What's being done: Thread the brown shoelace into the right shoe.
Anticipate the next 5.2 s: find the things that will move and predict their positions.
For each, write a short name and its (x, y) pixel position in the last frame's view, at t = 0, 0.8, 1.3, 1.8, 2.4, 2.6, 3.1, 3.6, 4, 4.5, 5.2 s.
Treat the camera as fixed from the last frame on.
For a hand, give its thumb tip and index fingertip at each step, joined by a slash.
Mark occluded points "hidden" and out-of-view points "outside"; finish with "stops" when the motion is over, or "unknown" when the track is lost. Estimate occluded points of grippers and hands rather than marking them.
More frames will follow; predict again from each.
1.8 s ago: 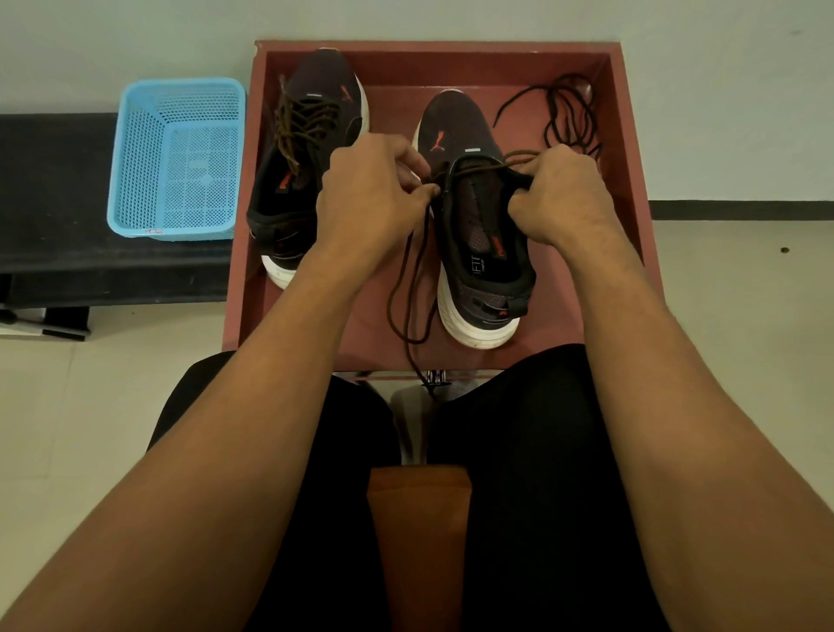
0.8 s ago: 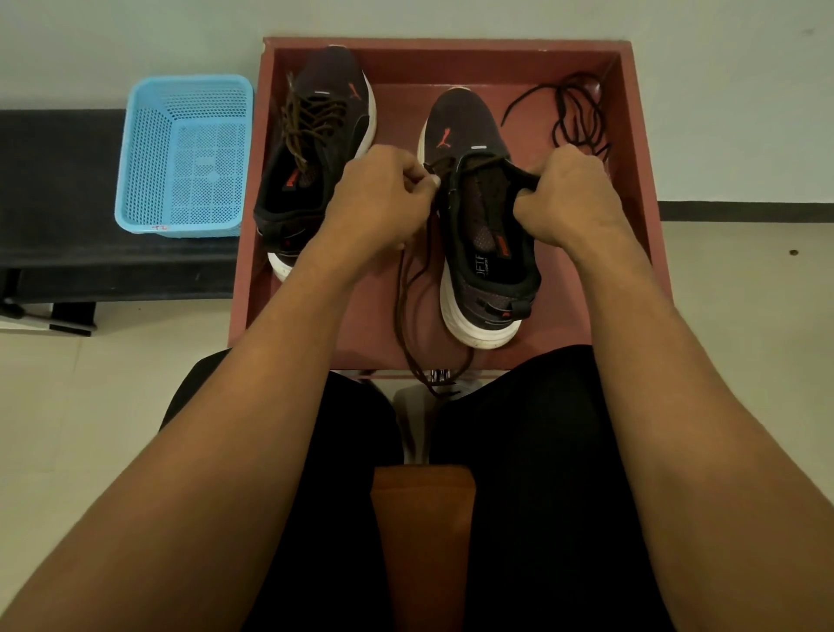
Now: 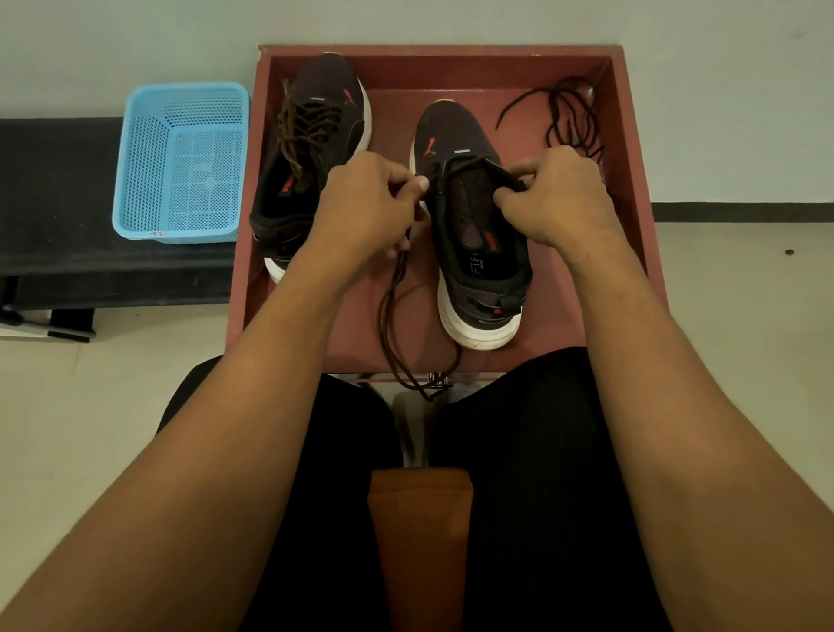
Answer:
black right sneaker with white sole: (469, 227) (459, 230) (454, 232) (454, 232) (454, 232) (454, 232) (454, 232) (458, 230) (452, 240) (448, 248) (445, 250)
brown shoelace: (399, 271) (399, 265) (408, 240) (437, 212) (453, 162) (456, 145) (456, 145) (458, 169) (455, 177) (456, 185) (453, 188)
left hand: (417, 182)/(422, 201) (426, 167)/(415, 170) (379, 108)/(388, 93) (404, 122)/(393, 93) (436, 128)/(432, 84) (454, 138)/(452, 120) (458, 142)/(456, 115) (449, 164)/(444, 168) (436, 178)/(441, 179) (450, 179)/(446, 182) (447, 191)/(444, 191)
right hand: (502, 190)/(506, 183) (472, 181)/(485, 188) (410, 176)/(421, 197) (478, 122)/(468, 123) (476, 130)/(478, 128) (459, 133)/(458, 131) (466, 138)/(466, 130) (467, 168)/(481, 170) (473, 177)/(475, 178) (464, 185)/(464, 186) (463, 191)/(460, 193)

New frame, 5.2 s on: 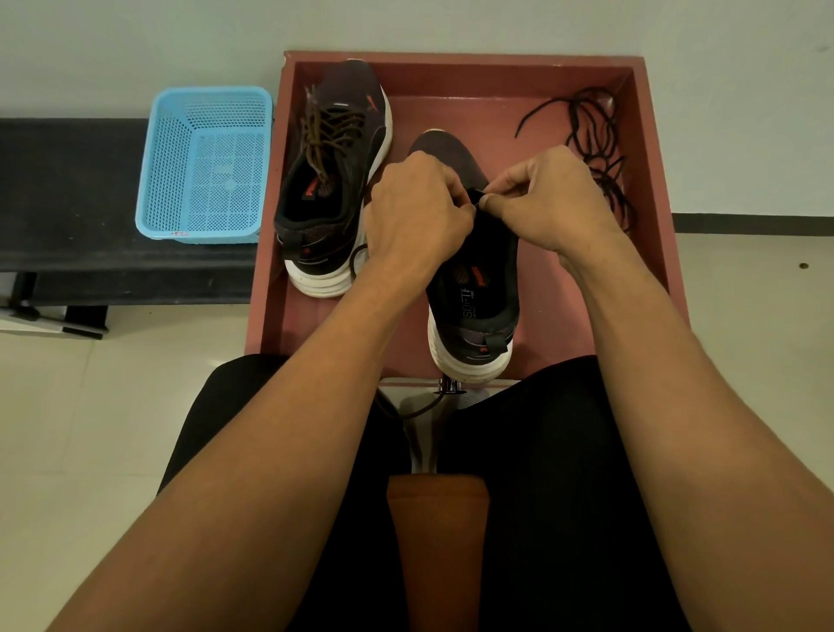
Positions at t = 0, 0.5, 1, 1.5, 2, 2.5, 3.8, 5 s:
brown shoelace: (474, 195) (473, 197) (476, 198) (469, 205) (472, 208) (492, 209) (465, 201) (508, 222)
left hand: (469, 198)/(465, 198) (465, 199)/(463, 197) (466, 193)/(464, 194) (462, 209)/(455, 204) (462, 204)/(459, 201) (472, 209)/(453, 195) (428, 229)/(410, 252) (428, 222)/(407, 243)
right hand: (484, 198)/(482, 200) (482, 197)/(478, 197) (483, 199)/(479, 200) (479, 204)/(475, 204) (479, 203)/(472, 216) (503, 201)/(495, 208) (522, 234)/(530, 233) (537, 241)/(551, 233)

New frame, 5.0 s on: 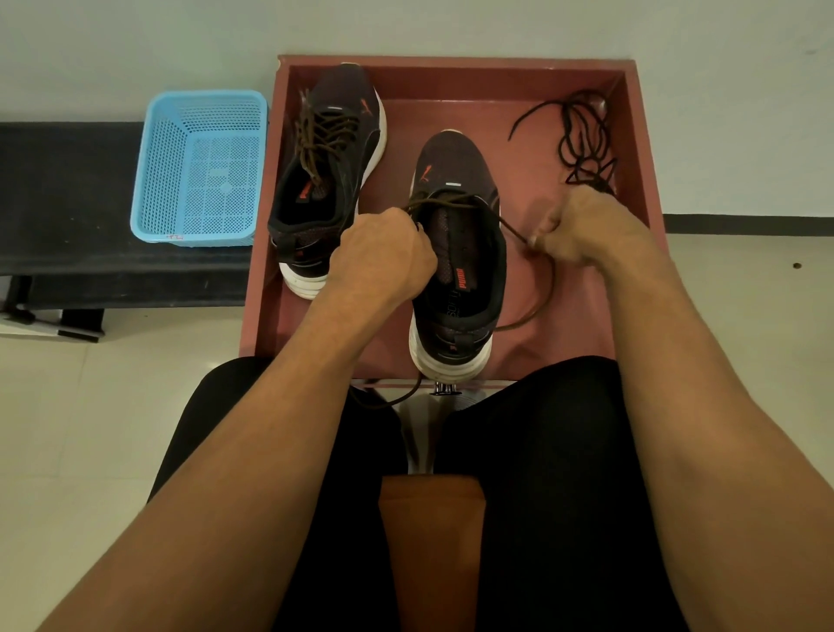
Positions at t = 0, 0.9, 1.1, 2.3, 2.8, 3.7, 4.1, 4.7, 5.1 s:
brown shoelace: (502, 224) (478, 200) (475, 198) (494, 175) (465, 194) (435, 177) (450, 187) (437, 198) (439, 198)
left hand: (421, 224)/(401, 245) (420, 221)/(402, 245) (417, 217)/(400, 243) (505, 206)/(492, 238) (412, 153)/(403, 217) (439, 151)/(426, 161) (444, 195)/(425, 190) (431, 192)/(421, 189) (430, 191)/(425, 183)
right hand: (530, 243)/(543, 235) (498, 204)/(497, 201) (500, 207)/(502, 210) (518, 77)/(489, 71) (534, 149)/(507, 143) (441, 174)/(433, 158) (461, 185)/(463, 181) (440, 193)/(441, 193) (442, 195)/(439, 196)

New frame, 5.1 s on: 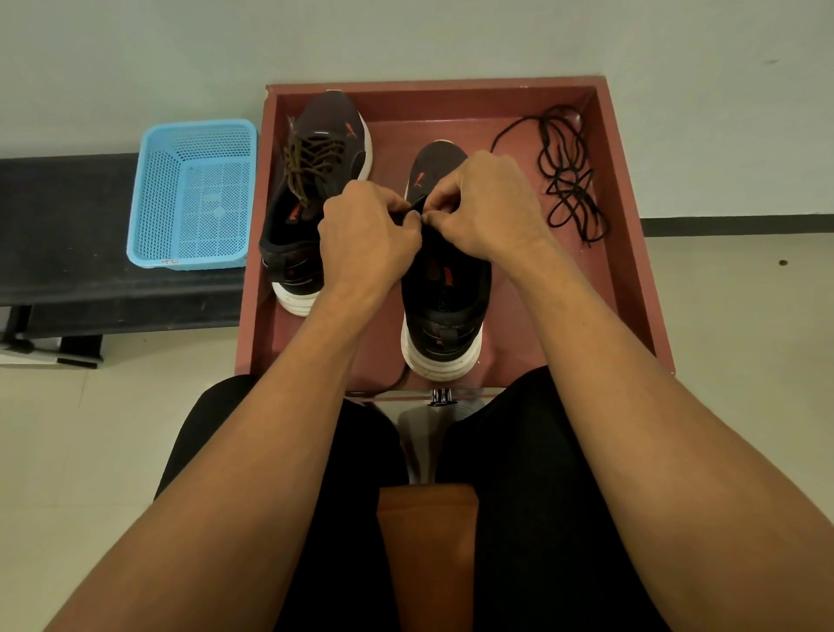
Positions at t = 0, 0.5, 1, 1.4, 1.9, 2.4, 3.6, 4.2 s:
black right sneaker with white sole: (444, 261) (452, 262) (456, 255) (458, 253) (467, 249) (464, 247) stops
brown shoelace: (424, 214) (428, 209) (422, 203) (425, 204) (452, 198) (448, 194) (433, 205) (445, 191)
left hand: (415, 207)/(410, 200) (418, 207)/(425, 200) (413, 190)/(420, 216) (420, 205)/(423, 210) (411, 218)/(412, 219) (407, 223)/(406, 224) (390, 283)/(390, 278) (410, 213)/(413, 211)
right hand: (426, 211)/(424, 211) (436, 204)/(430, 207) (430, 204)/(433, 201) (431, 205)/(436, 203) (490, 225)/(513, 225) (494, 204)/(512, 204) (492, 196)/(513, 200) (490, 203)/(507, 213)

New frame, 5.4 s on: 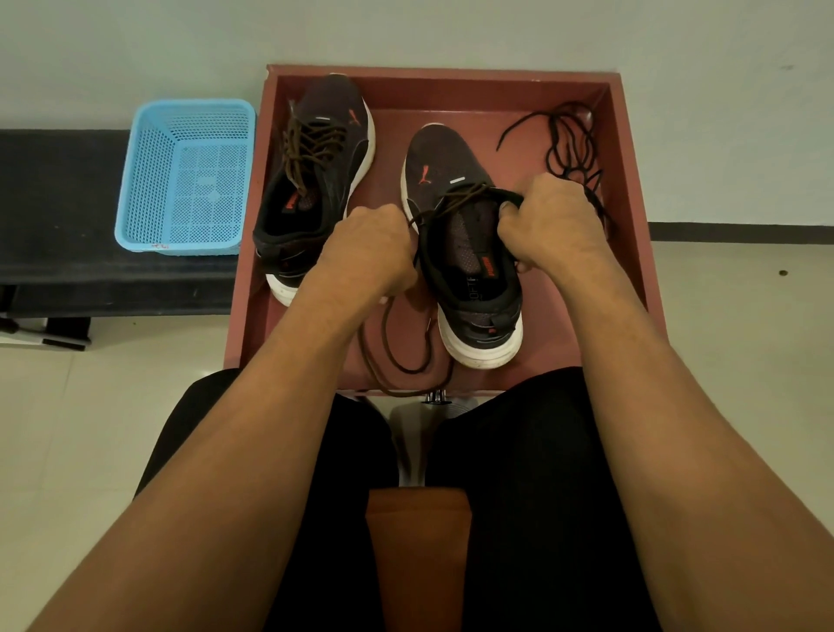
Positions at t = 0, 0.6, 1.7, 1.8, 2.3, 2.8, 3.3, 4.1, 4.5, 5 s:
brown shoelace: (434, 208) (436, 192) (418, 193) (419, 191) (450, 220) (446, 183) (438, 189) (453, 172) (461, 175) (467, 185)
left hand: (396, 272)/(388, 243) (397, 206)/(401, 209) (419, 130)/(432, 91) (415, 133)/(423, 94) (392, 127)/(397, 127) (413, 116)/(411, 99) (397, 115)/(397, 126) (452, 146)/(455, 132) (451, 159)/(452, 154) (458, 197)/(460, 190)
right hand: (507, 204)/(518, 216) (489, 212)/(494, 219) (457, 153)/(449, 203) (440, 170)/(432, 206) (457, 136)/(439, 144) (490, 123)/(470, 122) (496, 141)/(496, 138) (468, 158)/(468, 152) (484, 148)/(482, 150) (482, 198)/(486, 191)

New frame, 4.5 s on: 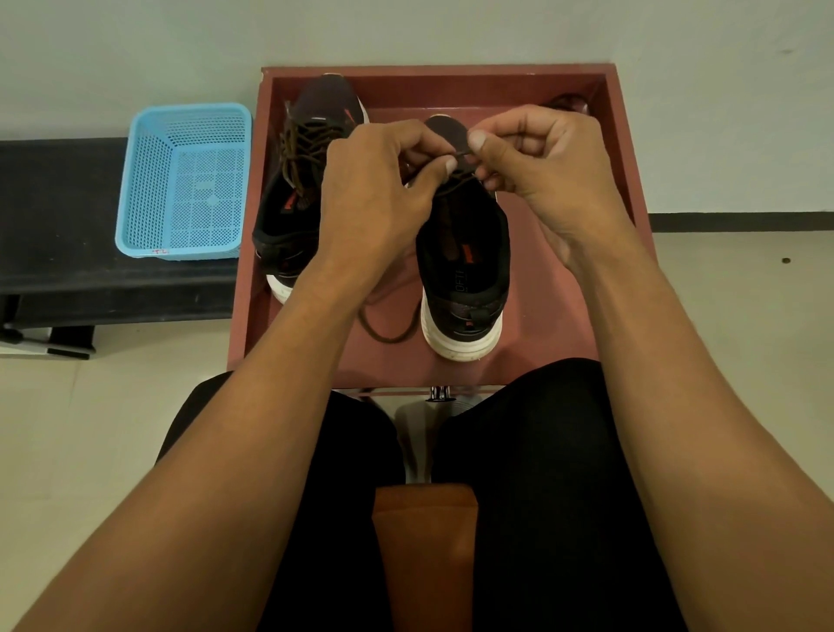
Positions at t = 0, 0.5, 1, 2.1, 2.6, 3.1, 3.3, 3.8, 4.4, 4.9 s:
brown shoelace: (459, 169) (465, 180) (469, 189) (464, 191) (467, 188) (458, 184) (458, 184) (456, 185) stops
left hand: (448, 153)/(449, 148) (457, 193)/(458, 185) (462, 192)/(462, 185) (452, 196)/(453, 192) (459, 195)/(461, 192) (455, 199)/(456, 194) (455, 200)/(457, 194) (453, 200)/(455, 193) (444, 196)/(444, 189) (451, 195)/(443, 194)
right hand: (480, 142)/(479, 144) (480, 192)/(484, 186) (475, 202)/(479, 204) (472, 198)/(473, 208) (467, 201)/(473, 197) (472, 210)/(478, 202) (471, 210)/(476, 202) (472, 212)/(467, 199) (470, 210)/(461, 193) (461, 212)/(456, 200)

